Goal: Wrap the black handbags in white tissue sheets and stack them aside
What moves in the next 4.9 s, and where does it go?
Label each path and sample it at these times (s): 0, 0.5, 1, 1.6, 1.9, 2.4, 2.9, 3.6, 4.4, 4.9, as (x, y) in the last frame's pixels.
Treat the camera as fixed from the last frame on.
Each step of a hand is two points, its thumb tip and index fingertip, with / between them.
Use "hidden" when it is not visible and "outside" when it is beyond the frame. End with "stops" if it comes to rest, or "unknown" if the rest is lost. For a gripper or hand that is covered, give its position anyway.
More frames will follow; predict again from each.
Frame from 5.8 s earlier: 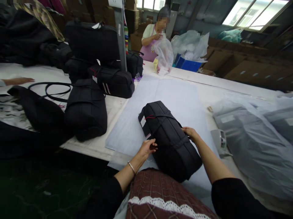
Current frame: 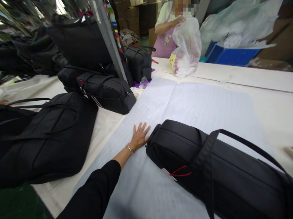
black handbag with stripes and tag: hidden hidden (224, 183) (216, 178) stops
white tissue sheet: (188, 182) (188, 182) (188, 182) (188, 182) (188, 182) (188, 182) (188, 182) (188, 182) outside outside
left hand: (148, 136)/(150, 127) (138, 135)/(136, 126) (146, 151)/(149, 143) outside outside outside outside outside outside outside

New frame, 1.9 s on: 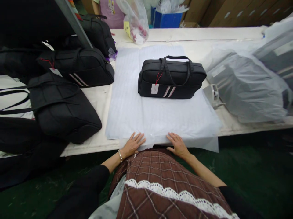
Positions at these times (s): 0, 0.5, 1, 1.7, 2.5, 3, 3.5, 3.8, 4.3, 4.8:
white tissue sheet: (167, 113) (167, 113) (167, 113) (167, 113) (169, 117) (174, 117) (176, 86) (182, 84) (178, 88) (183, 83)
left hand: (141, 151)/(146, 139) (143, 150)/(146, 148) (140, 152)/(140, 153) (139, 151)/(139, 152) (153, 142)/(159, 138) (151, 115)/(159, 114) (159, 54)/(161, 59) (160, 47)/(158, 50) (154, 57)/(153, 59) (154, 56)/(153, 58)
right hand: (169, 146)/(166, 136) (166, 143)/(161, 135) (166, 146)/(167, 148) (162, 149)/(161, 148) (162, 144)/(160, 143) (209, 117)/(236, 111) (248, 64)/(249, 67) (227, 49)/(228, 51) (199, 61)/(200, 62) (158, 66)/(154, 60)

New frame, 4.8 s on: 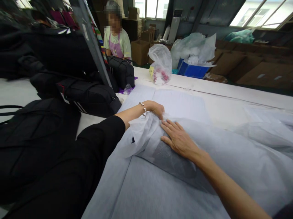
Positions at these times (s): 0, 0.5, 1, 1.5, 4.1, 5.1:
black handbag with stripes and tag: (176, 152) (175, 154) (173, 152) (166, 144) outside outside
white tissue sheet: (199, 155) (194, 156) (190, 156) (190, 155) outside outside
left hand: (161, 119)/(160, 119) (128, 144)/(129, 127) (121, 114)/(119, 119) (145, 107)/(145, 104) (142, 209)/(145, 184) outside
right hand: (161, 138)/(159, 126) (161, 133)/(159, 124) (161, 133)/(158, 123) (160, 133)/(157, 122) outside outside/(147, 199)

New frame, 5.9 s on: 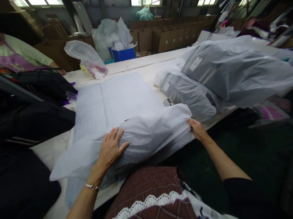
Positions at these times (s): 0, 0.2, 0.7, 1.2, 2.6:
white tissue sheet: (137, 140) (139, 138) (144, 141) (144, 140) hidden

